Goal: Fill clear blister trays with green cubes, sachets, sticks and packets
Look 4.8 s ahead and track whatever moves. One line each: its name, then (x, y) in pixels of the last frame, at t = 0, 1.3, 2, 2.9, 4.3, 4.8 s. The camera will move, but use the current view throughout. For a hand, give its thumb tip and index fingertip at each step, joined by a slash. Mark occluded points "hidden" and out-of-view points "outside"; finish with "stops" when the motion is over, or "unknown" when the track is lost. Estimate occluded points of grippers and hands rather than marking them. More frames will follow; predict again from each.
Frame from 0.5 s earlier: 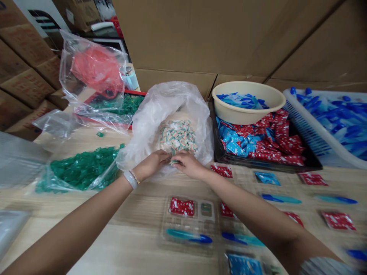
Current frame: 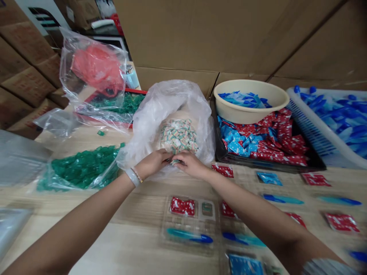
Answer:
small green-and-white packet: (175, 162) (175, 157) hidden (319, 182) (292, 176) (284, 175)
left hand: (171, 162)/(175, 160) (170, 158)/(169, 160) (178, 157)/(174, 160) (266, 175)/(264, 171) (258, 180)/(257, 176) (260, 188)/(261, 178)
right hand: (174, 165)/(172, 162) (177, 160)/(174, 158) (188, 162)/(184, 159) (351, 194)/(342, 189) (315, 185)/(305, 181) (318, 185)/(303, 173)

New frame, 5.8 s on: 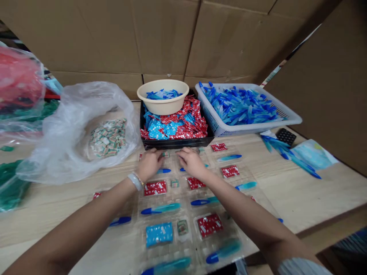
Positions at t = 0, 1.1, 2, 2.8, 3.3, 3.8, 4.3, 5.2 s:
left hand: (163, 157)/(165, 153) (157, 152)/(160, 153) (163, 154)/(165, 156) (123, 156)/(130, 152) (99, 152)/(107, 148) (107, 147)/(115, 145) (115, 146)/(120, 143) (101, 147)/(106, 147)
right hand: (181, 157)/(176, 154) (166, 155)/(165, 155) (169, 156)/(166, 155) (165, 156)/(165, 156) (113, 140)/(109, 139) (122, 141)/(120, 143) (124, 142)/(121, 142) (99, 146)/(104, 145)

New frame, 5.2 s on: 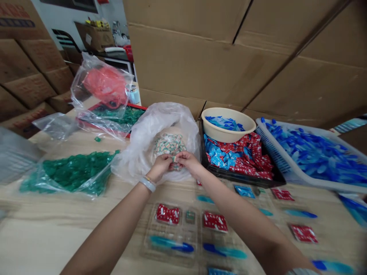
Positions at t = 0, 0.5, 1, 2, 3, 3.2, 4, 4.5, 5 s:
left hand: (173, 159)/(176, 160) (166, 159)/(164, 161) (164, 159)/(164, 158) (157, 162)/(157, 160) (161, 165)/(162, 164) (161, 165)/(163, 165) (161, 167)/(162, 168) stops
right hand: (175, 159)/(177, 158) (164, 158)/(165, 157) (164, 158)/(163, 157) (167, 163)/(165, 163) (173, 164)/(171, 166) (173, 171)/(171, 166) (174, 169)/(172, 170) (175, 165)/(172, 165) (173, 170)/(171, 170)

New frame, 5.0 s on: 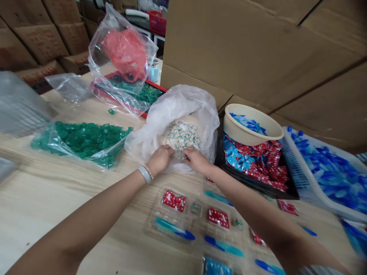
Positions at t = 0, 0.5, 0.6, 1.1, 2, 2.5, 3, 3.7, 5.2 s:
right hand: (185, 159)/(184, 159) (186, 156)/(184, 157) (186, 155)/(182, 157) (185, 160)/(180, 159) (186, 159)/(180, 160) (186, 159)/(181, 158) (182, 160)/(179, 157) (185, 155)/(181, 153) (187, 146)/(182, 147)

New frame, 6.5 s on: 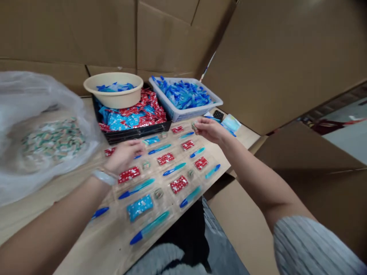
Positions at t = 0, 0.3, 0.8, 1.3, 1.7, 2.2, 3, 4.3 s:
small green-and-white packet: (194, 127) (216, 141) (216, 148) (207, 152) (208, 154) (203, 150) (193, 143) (193, 143)
small green-and-white packet: (143, 145) (187, 141) hidden hidden hidden hidden hidden hidden
left hand: (145, 145)/(143, 144) (189, 141)/(189, 141) (200, 137)/(200, 136) (199, 137)/(199, 138) (200, 136)/(199, 137) (203, 141)/(201, 142) (26, 151)/(33, 146) (34, 164)/(47, 158)
right hand: (194, 125)/(197, 125) (220, 140)/(220, 140) (222, 148)/(220, 147) (216, 154)/(212, 154) (215, 153)/(212, 153) (215, 153)/(213, 155) (63, 138)/(67, 141) (50, 156)/(44, 160)

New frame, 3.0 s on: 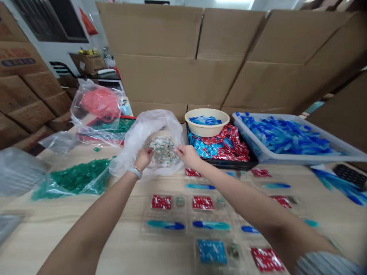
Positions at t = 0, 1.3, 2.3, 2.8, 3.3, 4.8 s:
left hand: (154, 152)/(156, 149) (153, 160)/(158, 159) (148, 159)/(153, 159) (150, 158)/(152, 159) (150, 164)/(152, 159) (150, 164)/(153, 161)
right hand: (176, 152)/(176, 153) (160, 158)/(156, 160) (156, 152)/(157, 153) (159, 150)/(156, 152) (155, 160)/(152, 160) (155, 161)/(150, 163)

